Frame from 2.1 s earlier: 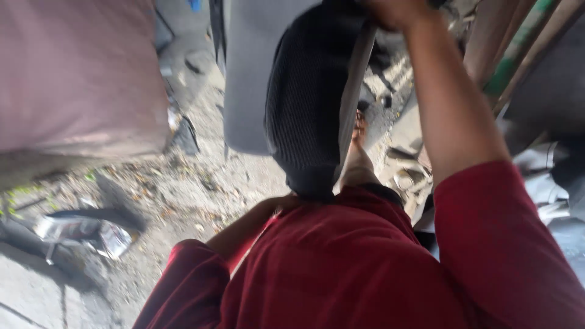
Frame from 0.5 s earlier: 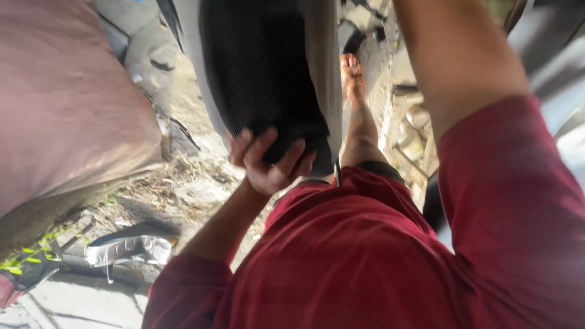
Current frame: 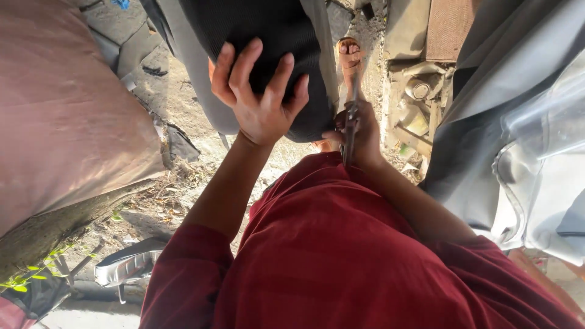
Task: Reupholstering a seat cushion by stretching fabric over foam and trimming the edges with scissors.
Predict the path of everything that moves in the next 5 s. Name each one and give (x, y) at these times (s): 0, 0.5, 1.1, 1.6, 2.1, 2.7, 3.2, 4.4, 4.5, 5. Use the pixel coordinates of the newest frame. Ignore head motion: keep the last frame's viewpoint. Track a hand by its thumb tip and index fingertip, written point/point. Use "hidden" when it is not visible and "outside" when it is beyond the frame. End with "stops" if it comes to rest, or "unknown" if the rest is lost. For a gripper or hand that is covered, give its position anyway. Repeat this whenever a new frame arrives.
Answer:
seat cushion covered in black fabric: (261, 55) (268, 68) (266, 38) (280, 18) (276, 34) (256, 48) (248, 42) (188, 17) (198, 9) outside
large metal scissors: (351, 123) (357, 111) (345, 137) (356, 135) (335, 135) (324, 136) (309, 136) (306, 120) (307, 112) (305, 108)
left hand: (305, 78)/(290, 60) (305, 110)/(292, 73) (309, 118)/(280, 72) (312, 113)/(268, 67) (313, 117)/(269, 68) (311, 123)/(269, 73) (290, 102)/(270, 69) (281, 98)/(284, 69) (294, 113)/(285, 70) (247, 86)/(259, 64)
right hand: (337, 123)/(350, 102) (330, 123)/(350, 105) (333, 159)/(344, 126) (337, 158)/(358, 124) (318, 152)/(336, 120) (307, 152)/(328, 122) (282, 151)/(310, 120) (300, 125)/(310, 123) (295, 125)/(308, 122) (286, 132)/(312, 99)

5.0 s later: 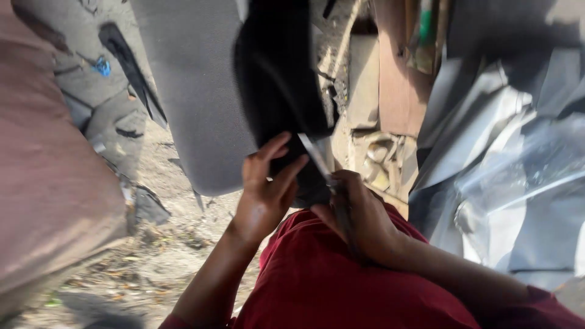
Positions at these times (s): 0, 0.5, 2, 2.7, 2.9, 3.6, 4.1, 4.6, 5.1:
seat cushion covered in black fabric: (283, 91) (309, 88) (286, 80) (293, 64) (286, 40) (296, 27) (301, 8) (299, 16) (293, 32)
large metal scissors: (332, 186) (332, 186) (326, 153) (421, 65) (273, 93) (302, 92) (383, 13) (365, 14) (351, 37)
left hand: (289, 171)/(304, 157) (293, 165)/(300, 171) (305, 168)/(312, 156) (299, 175)/(312, 157) (297, 176)/(312, 165) outside (291, 5)/outside (278, 37)/(281, 0) (272, 62)/(253, 26)
right hand: (317, 205)/(336, 179) (332, 217)/(342, 171) (312, 175)/(329, 151) (392, 103)/(411, 64) (307, 88)/(284, 64) (312, 86)/(295, 72) (375, 36)/(362, 12) (347, 29)/(348, 5) (349, 50)/(337, 31)

